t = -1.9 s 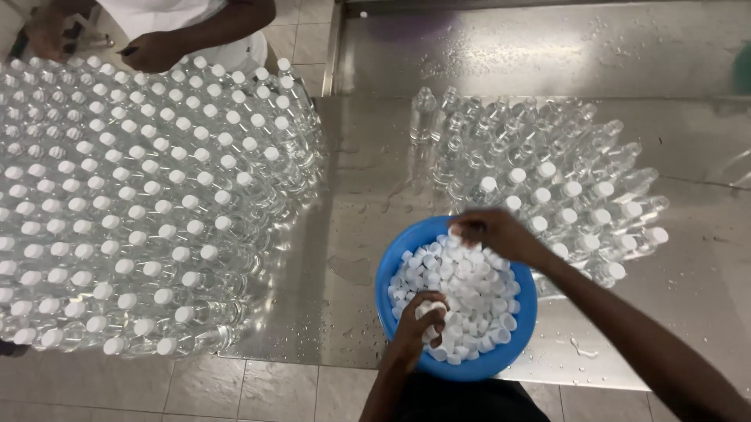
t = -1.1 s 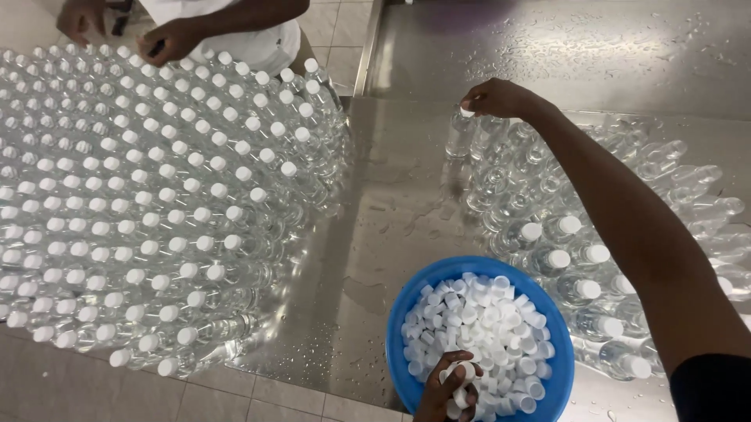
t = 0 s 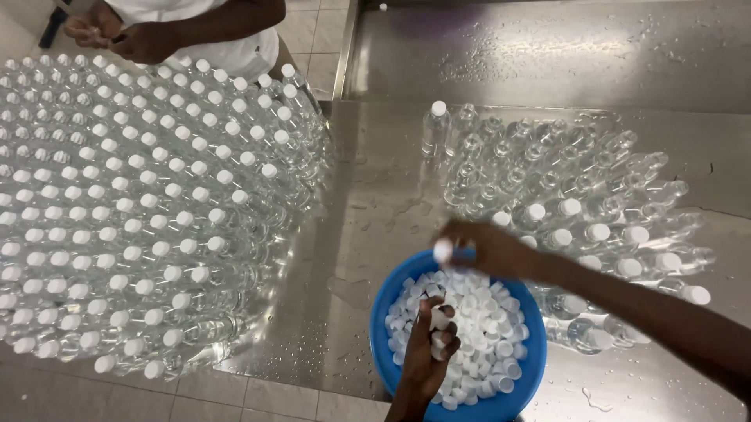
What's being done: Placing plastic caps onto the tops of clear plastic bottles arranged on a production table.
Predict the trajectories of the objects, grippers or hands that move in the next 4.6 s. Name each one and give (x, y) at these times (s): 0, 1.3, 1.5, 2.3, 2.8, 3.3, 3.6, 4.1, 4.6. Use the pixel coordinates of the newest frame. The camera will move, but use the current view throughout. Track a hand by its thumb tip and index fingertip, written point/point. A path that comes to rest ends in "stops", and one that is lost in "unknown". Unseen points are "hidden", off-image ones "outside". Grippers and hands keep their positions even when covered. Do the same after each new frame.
white plastic cap: (442, 250) (470, 161) stops
white plastic cap: hidden hidden hidden (502, 182) (489, 186) stops
white plastic cap: hidden hidden hidden hidden hidden hidden hidden (459, 302) (510, 173)
handful of white caps: (440, 327) (424, 351) (430, 342) (418, 366) (409, 373) (423, 369) (434, 362) (451, 357) (425, 368)
left hand: (423, 303)/(440, 301) (408, 324)/(435, 336) (422, 319)/(432, 329) (404, 333)/(422, 342) (399, 347)/(411, 343) (424, 343)/(427, 339) (424, 336)/(441, 343) (440, 322)/(463, 327) (416, 345)/(432, 328)
right hand: (447, 263)/(434, 243) (463, 166)/(462, 156) (444, 276)/(428, 249) (499, 192)/(490, 181) (490, 191)/(479, 180) (486, 188)/(478, 186) (486, 190)/(476, 176) (467, 310)/(456, 298) (510, 172)/(507, 165)

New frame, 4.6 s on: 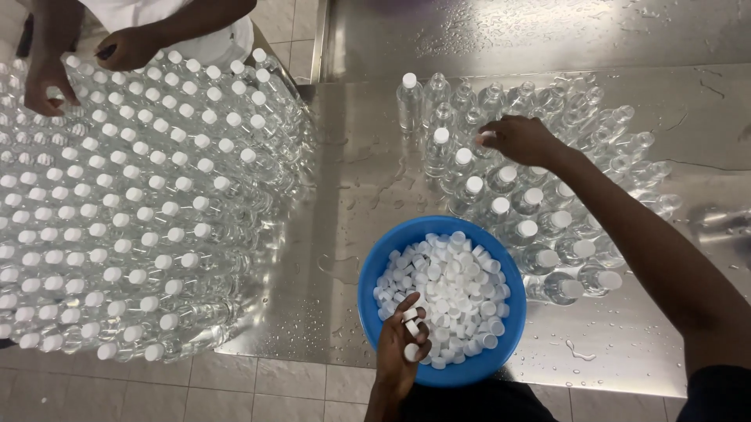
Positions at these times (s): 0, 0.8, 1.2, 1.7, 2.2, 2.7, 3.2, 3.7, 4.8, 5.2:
white plastic cap: hidden (443, 283) (436, 259) (444, 108) stops
white plastic cap: hidden hidden hidden hidden hidden hidden (414, 290) (420, 264) (434, 84) (436, 80)
white plastic cap: hidden hidden hidden hidden hidden hidden hidden hidden (410, 323) (410, 290)
handful of white caps: (412, 333) (434, 309) (431, 309) (415, 324) (408, 322) (412, 317) (411, 309) (419, 302) hidden hidden
left hand: (402, 313)/(417, 295) (432, 280)/(444, 281) (424, 280)/(446, 267) (415, 301)/(423, 284) (407, 297)/(413, 279) (414, 293)/(421, 277) (416, 288)/(411, 284) (408, 265)/(425, 263) (409, 321)/(392, 292) (409, 287)/(389, 256)
right hand: (481, 139)/(479, 133) (466, 176)/(463, 160) (440, 257)/(429, 259) (434, 116)/(435, 108) (439, 105)/(435, 108) (437, 104)/(434, 106) (439, 107)/(433, 110) (418, 274)/(406, 264) (428, 81)/(428, 82) (424, 212)/(407, 195)

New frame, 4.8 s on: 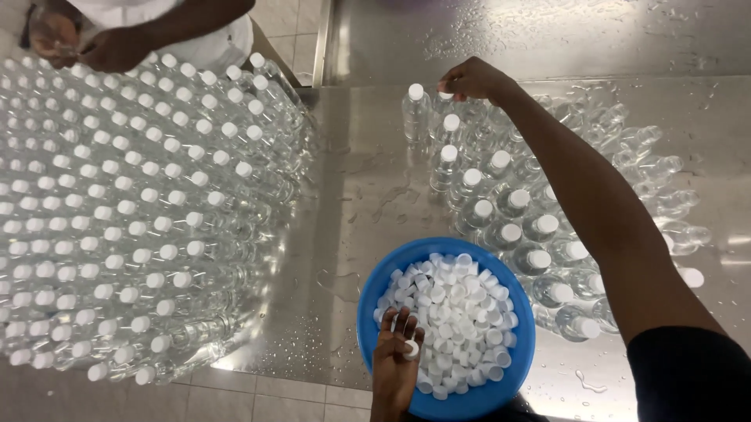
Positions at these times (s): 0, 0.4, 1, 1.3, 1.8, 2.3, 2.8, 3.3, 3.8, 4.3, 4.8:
white plastic cap: (411, 348) (412, 317) (483, 148) (487, 128) stops
white plastic cap: hidden hidden hidden hidden hidden hidden hidden (424, 342) (612, 291) (691, 227) (691, 228)
handful of white caps: hidden hidden hidden hidden hidden (442, 280) (422, 291) (418, 335) (412, 338) (423, 326) (499, 348)
left hand: (410, 347)/(393, 313) (411, 314)/(392, 279) (416, 306)/(413, 278) (379, 350)/(382, 335) (439, 316)/(424, 285) (458, 295)/(451, 268) (432, 274)/(433, 266) (423, 309)/(431, 301) (412, 324)/(414, 298) (414, 314)/(418, 297) (493, 334)/(498, 310)
right hand: (439, 89)/(440, 89) (430, 237)/(413, 218) (478, 154)/(474, 134) (476, 139)/(476, 124) (476, 123)/(482, 121) (481, 296)/(476, 265) (478, 360)/(478, 341) (422, 354)/(422, 330) (601, 297)/(619, 276) (676, 225)/(685, 215) (695, 228)/(678, 223)

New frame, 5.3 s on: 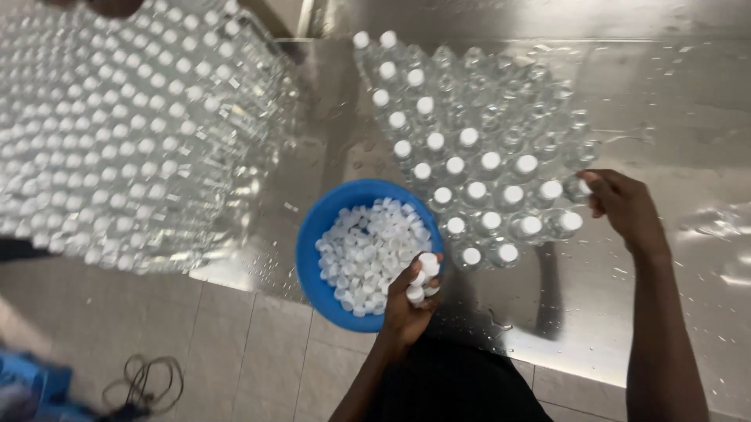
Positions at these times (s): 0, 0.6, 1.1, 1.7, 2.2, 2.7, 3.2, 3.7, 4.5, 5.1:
white plastic cap: hidden (451, 276) (577, 166) (588, 146) stops
white plastic cap: hidden hidden hidden hidden hidden (403, 246) (533, 145) (550, 135) stops
white plastic cap: hidden hidden hidden hidden hidden hidden hidden hidden (421, 242) (483, 166)
handful of white caps: (422, 278) (441, 297) (428, 294) (380, 273) (382, 271) (410, 269) (405, 264) (400, 259) (410, 260) (406, 261)
left hand: (418, 263)/(433, 257) (441, 279)/(454, 272) (425, 272)/(435, 271) (372, 249)/(383, 255) (377, 248)/(385, 254) (404, 231)/(429, 240) (407, 245)/(416, 238) (396, 238)/(411, 235) (409, 235)/(424, 239) (411, 243)/(417, 237)
right hand: (590, 177)/(578, 175) (507, 272)/(490, 248) (568, 177)/(579, 144) (585, 139)/(586, 141) (589, 140)/(587, 137) (402, 260)/(405, 224) (532, 153)/(533, 134) (551, 136)/(547, 132) (539, 147)/(557, 129) (478, 180)/(491, 166)

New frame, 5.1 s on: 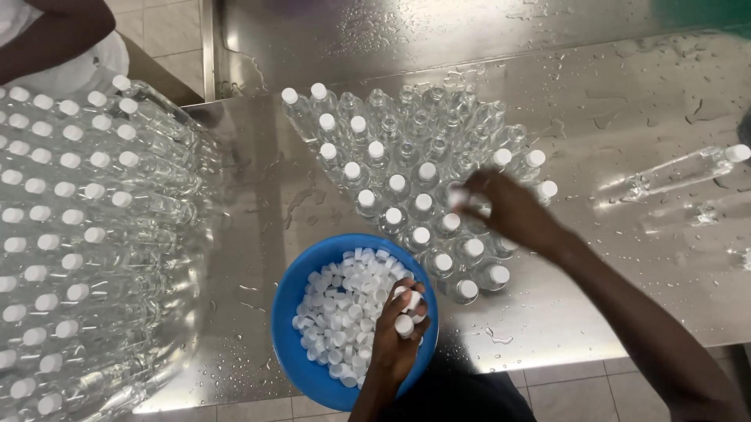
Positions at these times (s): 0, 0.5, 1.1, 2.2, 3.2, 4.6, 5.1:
white plastic cap: (456, 197) (465, 154) stops
white plastic cap: hidden hidden (395, 289) (520, 127) stops
handful of white caps: (408, 313) (384, 318) (392, 311) (405, 317) (403, 308) (355, 349) (347, 333)
left hand: (409, 293)/(411, 284) (384, 304)/(383, 295) (383, 289)/(393, 278) (411, 301)/(411, 284) (402, 282)/(410, 265) (339, 325)/(348, 326) (334, 307)/(345, 305)
right hand: (456, 212)/(461, 194) (463, 156)/(460, 147) (470, 154)/(463, 151) (507, 135)/(510, 119) (518, 127)/(508, 123) (348, 98)/(350, 85) (355, 85)/(353, 87)

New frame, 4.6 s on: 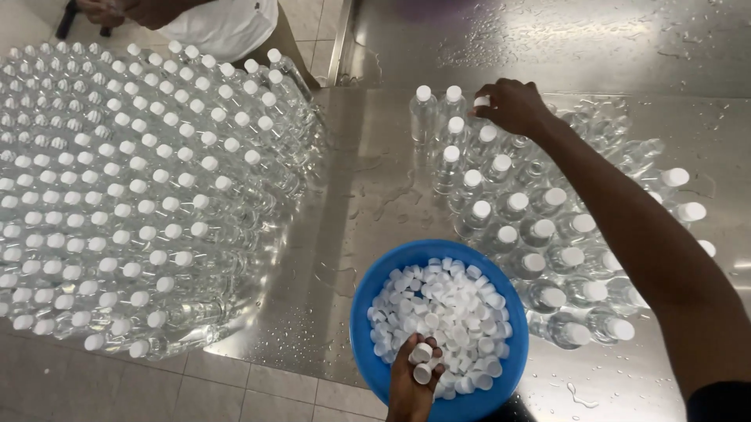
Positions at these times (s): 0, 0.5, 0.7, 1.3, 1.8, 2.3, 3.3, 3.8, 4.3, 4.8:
white plastic cap: hidden hidden hidden (442, 306) (480, 207) (508, 106) stops
white plastic cap: hidden hidden hidden hidden hidden hidden (448, 298) (519, 143) (519, 132) (519, 133)
white plastic cap: hidden hidden hidden hidden hidden hidden hidden (436, 342) (442, 333) (448, 327)
handful of white caps: (422, 362) (421, 343) (427, 343) (440, 331) (454, 327) (418, 349) (441, 336) hidden hidden hidden
left hand: (412, 332)/(420, 337) (413, 314)/(423, 314) (422, 315)/(429, 313) (427, 301)/(436, 295) (439, 290)/(455, 301) (409, 321)/(420, 311) (427, 296)/(451, 291) (409, 301)/(439, 307) (436, 319)/(436, 311) (440, 313)/(446, 311)
right hand: (474, 109)/(477, 97) (482, 98)/(478, 100) (480, 102)/(478, 101) (455, 316)/(443, 287) (489, 218)/(479, 187) (502, 107)/(504, 103) (448, 294)/(430, 261) (507, 148)/(509, 132) (514, 125)/(510, 124) (517, 125)/(513, 123)

